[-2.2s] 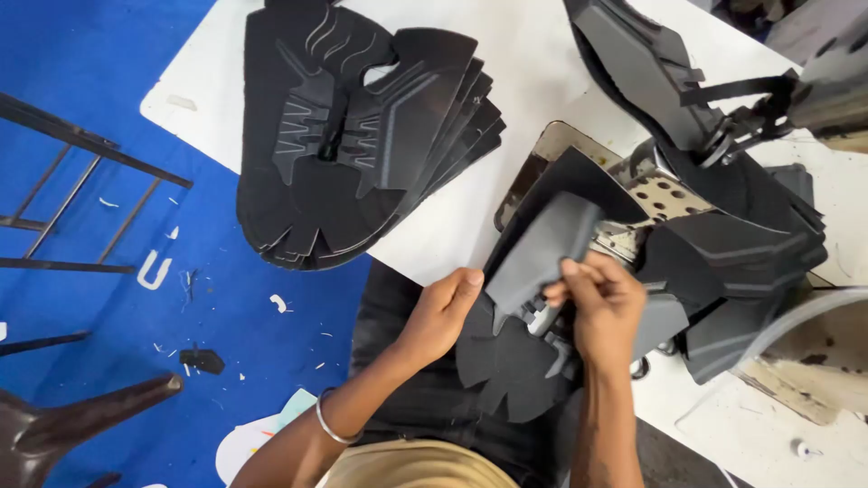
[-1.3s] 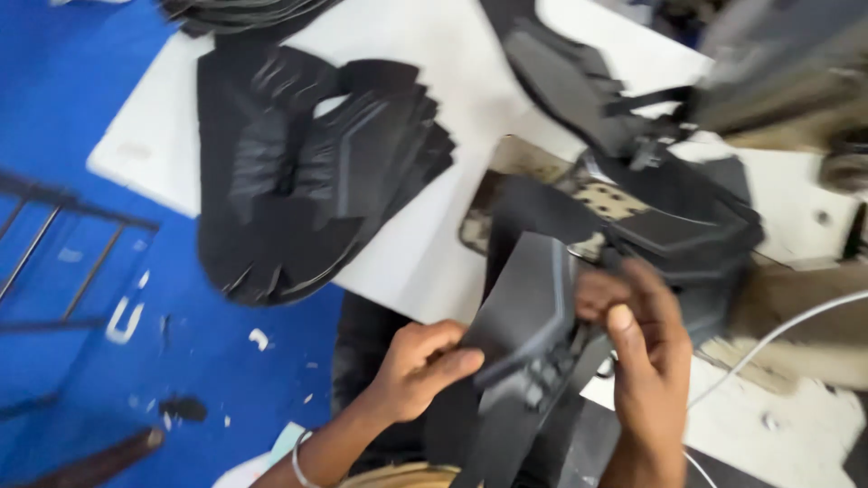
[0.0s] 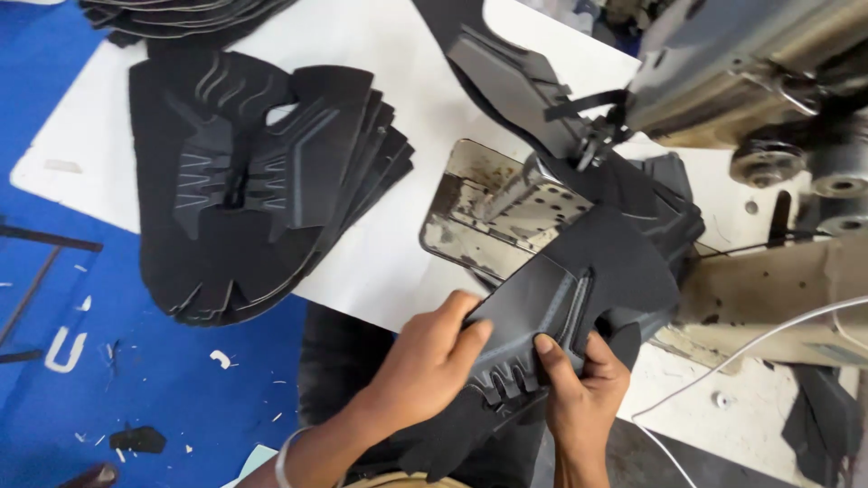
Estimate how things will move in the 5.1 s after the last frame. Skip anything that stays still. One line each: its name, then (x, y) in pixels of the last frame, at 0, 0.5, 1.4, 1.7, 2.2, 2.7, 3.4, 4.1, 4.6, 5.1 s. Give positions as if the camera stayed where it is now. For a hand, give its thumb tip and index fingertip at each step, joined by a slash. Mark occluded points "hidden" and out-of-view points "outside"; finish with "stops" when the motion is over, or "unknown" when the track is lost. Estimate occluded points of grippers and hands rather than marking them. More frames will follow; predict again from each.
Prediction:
black shoe upper: (529, 106) (529, 106) (529, 106) (529, 106) (529, 106) (529, 106) (529, 106) (529, 106) (529, 106) (459, 79)
black shoe upper: (549, 332) (550, 341) (470, 213) (472, 188) (513, 257) (534, 231) (601, 235) (609, 197) (554, 95) (548, 117)
gray side panel: (522, 309) (537, 310) (526, 182) (522, 156) (539, 196) (547, 164) (547, 166) (570, 109) (503, 58) (530, 50)
left hand: (490, 328)/(482, 315) (516, 302)/(504, 280) (538, 162)/(572, 160) (538, 144)/(567, 142) (541, 180)/(558, 149) (553, 135)/(560, 108) (552, 194)/(556, 173) (577, 160)/(582, 133) (544, 152)/(541, 92) (457, 105)/(451, 91)
right hand: (544, 340)/(547, 339) (617, 348)/(632, 332) (583, 259)/(592, 230) (576, 243)/(589, 210) (641, 179)/(637, 169) (689, 211)/(676, 229) (610, 348)/(686, 307) (662, 282)/(729, 238) (623, 311)/(657, 286) (521, 335)/(524, 300)

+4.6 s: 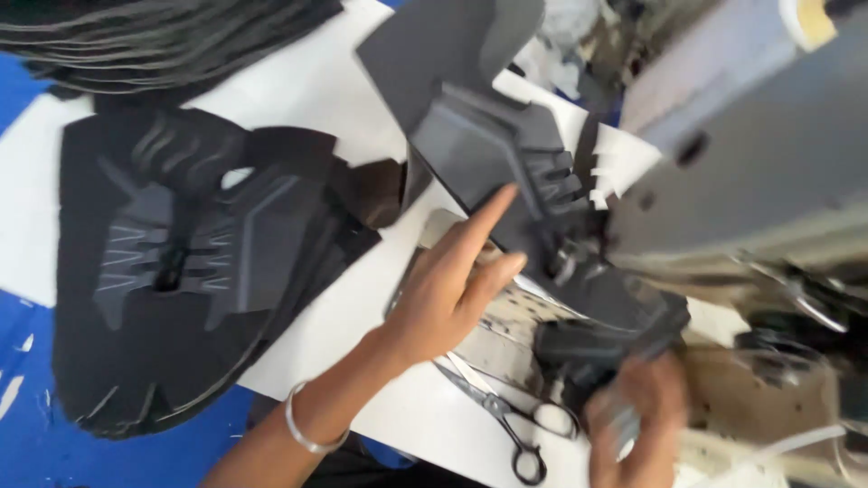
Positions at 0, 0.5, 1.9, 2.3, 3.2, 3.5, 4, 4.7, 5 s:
black shoe upper: (380, 187) (411, 161) hidden hidden hidden hidden hidden hidden hidden
black shoe upper: (522, 190) (515, 209) stops
black shoe upper: (176, 264) (176, 264) (189, 262) (180, 338) (436, 399) (435, 401) (495, 443) (531, 439) (509, 431)
gray side panel: (468, 156) (497, 150) hidden hidden hidden hidden hidden hidden hidden
gray side panel: hidden hidden hidden (703, 396) (395, 365) (390, 367) (458, 426) (502, 428) (483, 426)
black-handled scissors: (499, 407) (465, 400) stops
left hand: (509, 254)/(508, 191) (419, 198)/(414, 181) (163, 313)/(63, 327) (191, 443)/(120, 390) (359, 407)/(364, 404) (368, 420)/(369, 391) outside/(416, 475) (421, 481)/(420, 463) (409, 469)/(406, 466)
right hand: (595, 398)/(630, 373) (486, 426)/(492, 383) (589, 298)/(620, 302) (730, 421)/(753, 435) (428, 371)/(425, 362) (422, 374)/(420, 367) (528, 467)/(512, 431) (542, 455)/(543, 433) (523, 449)/(525, 428)

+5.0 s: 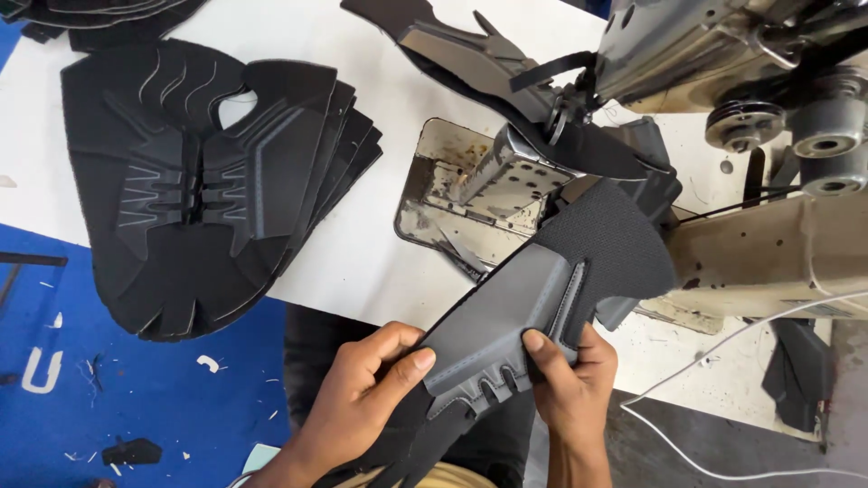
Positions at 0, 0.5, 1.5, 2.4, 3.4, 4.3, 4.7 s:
black shoe upper: (522, 325) (519, 324) (478, 239) (485, 194) (565, 237) (611, 160) (599, 116)
gray side panel: (496, 319) (498, 300) (513, 206) (513, 150) (531, 140) (548, 72) (547, 29)
left hand: (430, 359)/(428, 361) (463, 317)/(446, 305) (507, 206)/(547, 184) (516, 158)/(542, 127) (536, 130)/(532, 109) (548, 149)/(546, 114) (548, 107)/(555, 78)
right hand: (536, 337)/(537, 319) (518, 331)/(522, 322) (586, 256)/(598, 227) (624, 174)/(625, 160) (567, 361)/(630, 325) (640, 257)/(692, 215) (658, 200)/(697, 163)

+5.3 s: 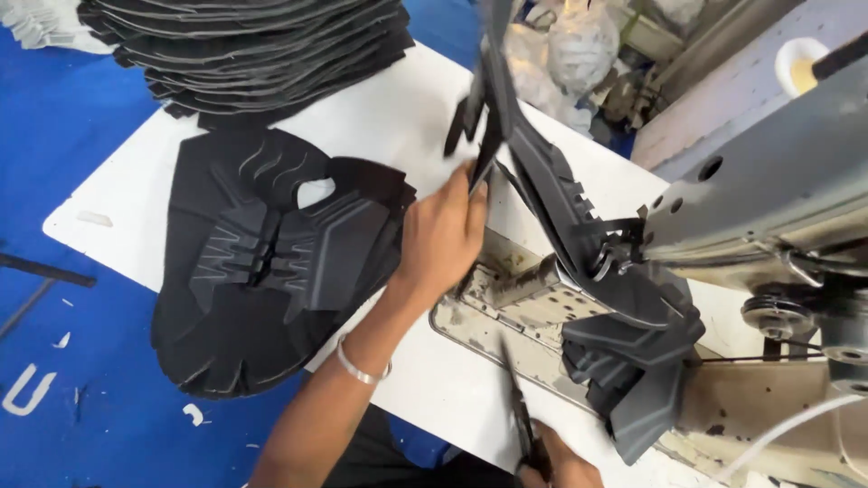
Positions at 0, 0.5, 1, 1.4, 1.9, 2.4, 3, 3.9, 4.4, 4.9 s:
black shoe upper: (486, 136) (478, 203) (471, 45) hidden hidden hidden hidden hidden hidden hidden
black shoe upper: (264, 258) (264, 258) (264, 258) (283, 233) (322, 229) (471, 396) (454, 396) (540, 423) (571, 436) (532, 423)
gray side panel: hidden hidden hidden hidden hidden (744, 337) (412, 345) (504, 404) (542, 418) (514, 393)
black-handled scissors: (521, 407) (517, 265) (549, 373) (552, 416) stops
left hand: (484, 197)/(467, 158) (472, 222)/(465, 200) (442, 43)/(421, 25) (266, 278)/(185, 269) (290, 267)/(235, 235) (418, 420)/(399, 396) (392, 397)/(393, 386) (450, 469)/(459, 438) (482, 481)/(480, 455) (488, 407)/(470, 389)
right hand: (536, 466)/(544, 414) (505, 335)/(507, 283) (564, 430)/(569, 378) (637, 284)/(663, 299) (636, 254)/(659, 262) (764, 361)/(758, 380) (437, 350)/(434, 356) (592, 420)/(572, 399) (594, 449)/(600, 441) (540, 431)/(555, 445)

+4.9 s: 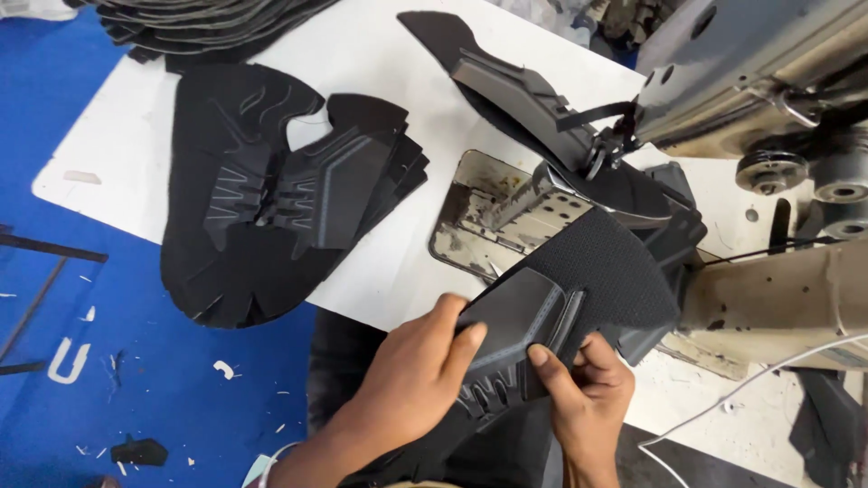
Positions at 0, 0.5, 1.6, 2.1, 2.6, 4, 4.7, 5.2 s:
black shoe upper: (542, 119) (542, 119) (542, 119) (542, 119) (542, 119) (542, 119) (542, 119) (476, 99)
black shoe upper: (529, 346) (532, 326) (485, 172) (501, 231) (542, 221) (629, 198) (600, 89) (576, 96)
gray side panel: (509, 319) (514, 300) (519, 173) (526, 208) (552, 183) (567, 141) (547, 63) (554, 76)
left hand: (481, 333)/(463, 318) (506, 305)/(490, 283) (541, 156)/(579, 154) (543, 181)/(565, 156) (563, 157)/(571, 127) (571, 196)/(574, 171) (566, 163)/(563, 111) (467, 128)/(458, 103)
right hand: (538, 353)/(554, 364) (594, 345)/(628, 311) (578, 249)/(590, 220) (639, 197)/(643, 190) (669, 210)/(675, 219) (666, 304)/(724, 258) (644, 303)/(658, 298) (559, 372)/(566, 336)

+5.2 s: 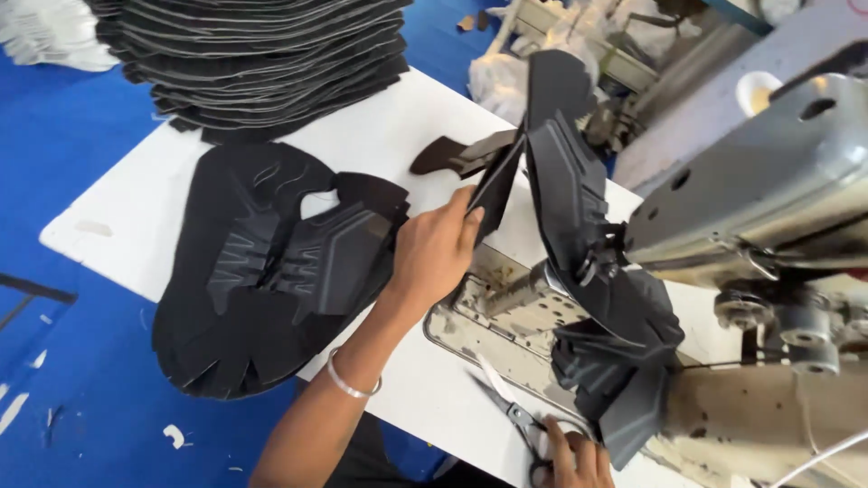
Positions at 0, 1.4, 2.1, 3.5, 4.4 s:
black shoe upper: (488, 190) hidden (465, 153) hidden hidden
black shoe upper: (271, 264) (271, 264) (302, 252) (389, 365) (519, 424)
gray side panel: hidden hidden hidden (355, 329) (507, 382)
black-handled scissors: (522, 420) (492, 333) (525, 366) (525, 366) hidden
right hand: (545, 459)/(553, 421) (500, 386)/(510, 334) (673, 338)/(691, 349) (389, 329)/(392, 310) (541, 402)/(540, 381)

